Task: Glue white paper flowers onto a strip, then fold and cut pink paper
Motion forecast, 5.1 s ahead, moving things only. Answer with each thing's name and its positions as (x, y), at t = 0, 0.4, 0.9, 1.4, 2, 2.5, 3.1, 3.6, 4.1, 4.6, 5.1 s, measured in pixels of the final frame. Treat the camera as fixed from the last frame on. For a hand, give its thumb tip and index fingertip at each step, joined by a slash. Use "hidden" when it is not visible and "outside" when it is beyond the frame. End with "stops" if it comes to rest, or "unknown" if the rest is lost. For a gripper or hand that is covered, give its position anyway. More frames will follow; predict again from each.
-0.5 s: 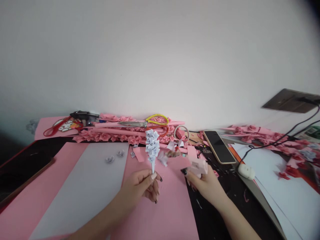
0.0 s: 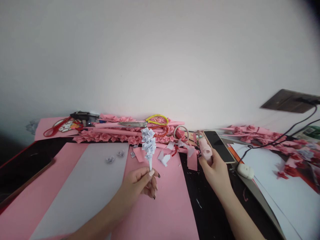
white paper flower stalk: (149, 145) (149, 144) (127, 137) (111, 134) (138, 141) (143, 142) stops
pink hot glue gun: (204, 147) (195, 150) (198, 156) stops
small white paper flower: hidden hidden (149, 155) (153, 160) (159, 167) (157, 172) stops
left hand: (156, 171)/(159, 179) (156, 170)/(158, 179) (142, 161)/(146, 169) (133, 157)/(137, 164) (150, 165)/(152, 172) (152, 167)/(154, 173) stops
right hand: (201, 155)/(201, 147) (197, 160)/(199, 148) (188, 159)/(183, 151) (151, 155)/(148, 156) (162, 167)/(160, 163) (162, 174)/(159, 170) (164, 174)/(159, 171) stops

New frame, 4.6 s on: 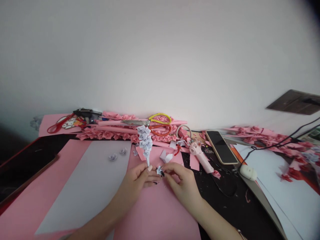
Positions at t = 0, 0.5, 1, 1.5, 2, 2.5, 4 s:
white paper flower stalk: (146, 141) (146, 141) (145, 141) (146, 141) (146, 140) (158, 148) (163, 151)
left hand: (155, 166)/(157, 171) (155, 167)/(158, 172) (155, 166)/(157, 172) (154, 166)/(157, 171) (153, 167)/(157, 171) (163, 176)/(165, 186) (163, 177)/(163, 188)

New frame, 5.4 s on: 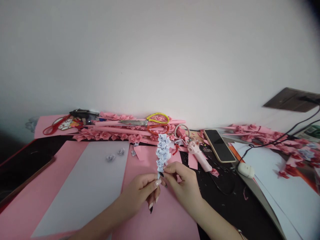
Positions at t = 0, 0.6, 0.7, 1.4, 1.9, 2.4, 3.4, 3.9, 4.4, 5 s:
white paper flower stalk: (163, 152) (156, 147) (156, 146) (108, 129) (116, 133) (139, 136) (155, 141) (153, 141) (155, 141) (160, 142)
pink hot glue gun: (199, 155) (199, 155) (199, 155) (199, 155) (198, 149) (201, 149) (184, 169) (184, 173) (184, 172) (190, 173)
pink paper scrap: (141, 153) (141, 153) (141, 153) (145, 147) (151, 151) stops
left hand: (162, 179)/(166, 189) (158, 172)/(162, 177) (157, 171)/(161, 177) (127, 151)/(133, 150) (134, 154)/(138, 151) (145, 162)/(146, 169) (155, 168)/(160, 175) (155, 169)/(159, 183) (155, 169)/(161, 182) (157, 168)/(157, 184)
right hand: (167, 172)/(165, 175) (182, 161)/(176, 163) (180, 159)/(176, 163) (153, 152)/(148, 149) (200, 151)/(199, 144) (202, 158)/(202, 149) (182, 179)/(181, 179) (180, 183)/(183, 183) (180, 182)/(183, 183) (185, 182)/(189, 184)

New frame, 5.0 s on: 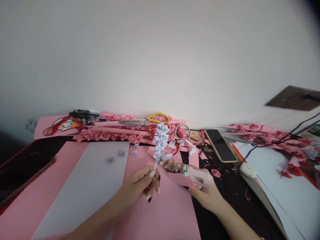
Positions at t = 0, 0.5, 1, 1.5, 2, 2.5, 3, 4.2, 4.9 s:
white paper flower stalk: (161, 142) (160, 140) (161, 140) (161, 140) (161, 140) (161, 140) (161, 141) (125, 128) (111, 125)
pink hot glue gun: (191, 174) (186, 174) (185, 174) (185, 174) (185, 175) (186, 176) (185, 176) (197, 148) (202, 155)
left hand: (158, 169)/(157, 185) (156, 169)/(158, 182) (156, 170)/(159, 183) (156, 169)/(159, 182) (156, 169)/(158, 182) (155, 170)/(156, 184) (156, 169)/(156, 184) (133, 157)/(138, 167) (126, 153)/(132, 158)
right hand: (185, 183)/(190, 185) (180, 183)/(190, 185) (181, 183)/(188, 185) (181, 184)/(189, 186) (181, 183)/(189, 186) (182, 184)/(190, 186) (182, 184)/(189, 186) (193, 155)/(189, 149) (141, 155)/(136, 154)

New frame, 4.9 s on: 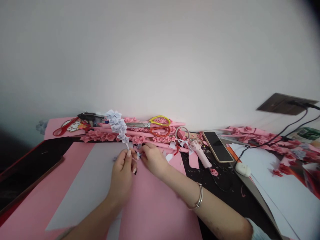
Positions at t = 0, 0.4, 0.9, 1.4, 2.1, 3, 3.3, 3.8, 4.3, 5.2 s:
white paper flower stalk: (118, 127) (141, 134) (154, 139) (158, 141) (159, 141) (165, 144) stops
small white paper flower: (139, 154) (156, 162) (159, 167) (158, 171) (163, 166) stops
left hand: (132, 151)/(137, 156) (147, 157)/(152, 157) (156, 163)/(157, 172) (157, 165)/(159, 174) (158, 166)/(160, 177) (159, 171)/(162, 182) stops
right hand: (144, 155)/(139, 154) (163, 165)/(158, 163) (165, 172)/(160, 169) (164, 173)/(157, 172) (169, 170)/(166, 167) (170, 171)/(165, 170) stops

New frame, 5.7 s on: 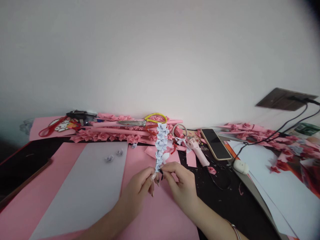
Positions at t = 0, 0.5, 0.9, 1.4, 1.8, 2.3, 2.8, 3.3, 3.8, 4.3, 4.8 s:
white paper flower stalk: (162, 143) (159, 143) (160, 145) (172, 156) (172, 156) (168, 158) (167, 158) (168, 158) (163, 156) (159, 154) (168, 157)
small white paper flower: (158, 167) (157, 164) (155, 165) (166, 179) (166, 178) hidden hidden hidden hidden hidden hidden
left hand: (155, 173)/(156, 186) (155, 171)/(158, 182) (156, 174)/(157, 185) (163, 185)/(162, 198) (163, 185)/(164, 196) (163, 184)/(163, 184) (162, 183)/(162, 184) (160, 175)/(163, 181) (161, 174)/(160, 180) (159, 173)/(158, 180) (157, 169)/(162, 179)
right hand: (166, 171)/(162, 173) (167, 171)/(165, 167) (172, 163)/(168, 162) (170, 163)/(164, 165) (167, 164)/(165, 170) (159, 174)/(160, 176) (159, 174)/(156, 176) (160, 171)/(160, 178) (173, 159)/(170, 174) (162, 171)/(160, 171) (161, 170)/(164, 173)

